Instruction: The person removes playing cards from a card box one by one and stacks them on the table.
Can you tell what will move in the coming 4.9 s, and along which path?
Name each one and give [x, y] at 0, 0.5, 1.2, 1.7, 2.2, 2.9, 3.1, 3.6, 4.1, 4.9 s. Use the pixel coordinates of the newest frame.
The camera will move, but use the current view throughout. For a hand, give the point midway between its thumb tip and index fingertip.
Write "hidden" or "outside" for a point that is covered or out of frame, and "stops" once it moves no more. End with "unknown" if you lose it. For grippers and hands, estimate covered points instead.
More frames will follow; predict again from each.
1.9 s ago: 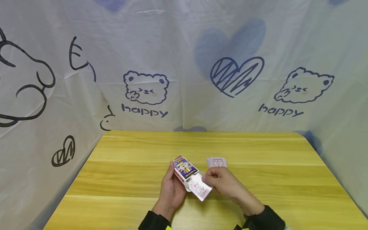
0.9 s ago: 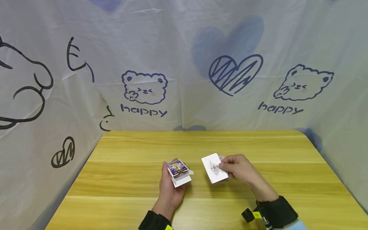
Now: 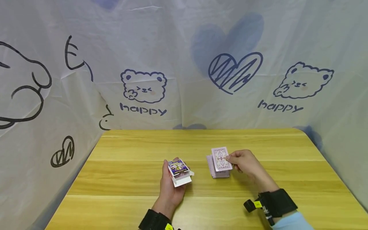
purple playing card box: [179, 169] [179, 169] [179, 168] [183, 168] [188, 166] [185, 166] stops
pink-backed playing card: hidden hidden hidden hidden hidden [196, 179] [197, 182] [199, 185] [212, 166] [222, 162]
right hand: [223, 157] [221, 161] [222, 163] [209, 164] [199, 173] [201, 174] [201, 175] [202, 180] [215, 163] [225, 161]

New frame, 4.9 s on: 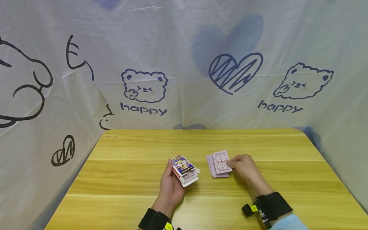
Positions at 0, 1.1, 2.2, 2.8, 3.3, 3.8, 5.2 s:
pink-backed playing card: [189, 176] [190, 177] [194, 177] [197, 180] [197, 181] [199, 184] [219, 161]
right hand: [225, 161] [221, 164] [201, 172] [200, 174] [201, 175] [201, 177] [222, 163]

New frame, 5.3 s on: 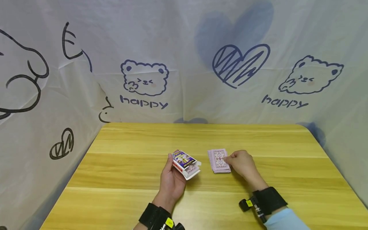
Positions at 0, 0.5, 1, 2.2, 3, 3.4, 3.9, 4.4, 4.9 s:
pink-backed playing card: [191, 169] [193, 170] [194, 172] [200, 175] [204, 181] [214, 164] [228, 153] [222, 156] [222, 157]
right hand: [223, 159] [223, 159] [218, 153] [203, 167] [207, 174] [218, 161] [230, 153] [224, 157] [225, 159]

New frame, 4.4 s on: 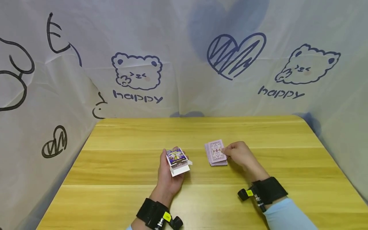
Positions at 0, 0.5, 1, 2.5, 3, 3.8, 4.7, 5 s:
purple playing card box: [177, 158] [177, 157] [177, 158] [183, 155] [183, 155] [180, 154] stops
pink-backed playing card: hidden hidden hidden [194, 169] [196, 174] [220, 143] [216, 150] [216, 151]
right hand: [221, 150] [221, 152] [221, 152] [197, 164] [200, 165] [224, 141] [220, 149] [220, 151]

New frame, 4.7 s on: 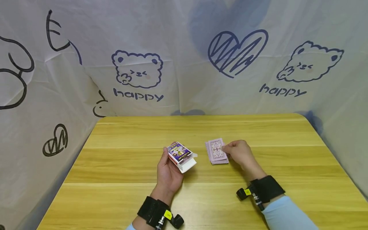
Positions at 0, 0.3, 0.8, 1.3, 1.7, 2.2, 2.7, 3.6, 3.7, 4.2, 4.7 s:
pink-backed playing card: hidden hidden hidden hidden hidden hidden [193, 167] [195, 173] [197, 173] [221, 141] [218, 149]
right hand: [221, 147] [221, 149] [221, 149] [221, 145] [208, 151] [198, 163] [197, 164] [199, 168] [202, 166] [224, 142] [221, 150]

